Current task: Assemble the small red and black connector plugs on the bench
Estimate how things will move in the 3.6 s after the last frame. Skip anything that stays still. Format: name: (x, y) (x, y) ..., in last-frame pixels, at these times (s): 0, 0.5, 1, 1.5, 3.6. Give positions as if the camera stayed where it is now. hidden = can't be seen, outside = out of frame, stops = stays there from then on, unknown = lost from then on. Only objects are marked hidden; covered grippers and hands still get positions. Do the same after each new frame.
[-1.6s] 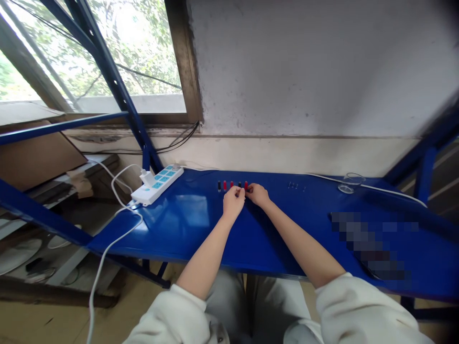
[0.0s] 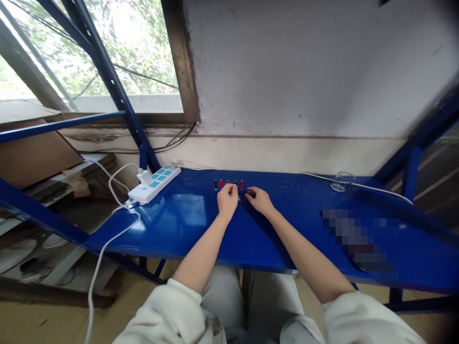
red connector plug: (242, 184) (241, 183) (245, 191) (249, 188) (251, 188)
black connector plug: (252, 194) (244, 188) hidden hidden hidden

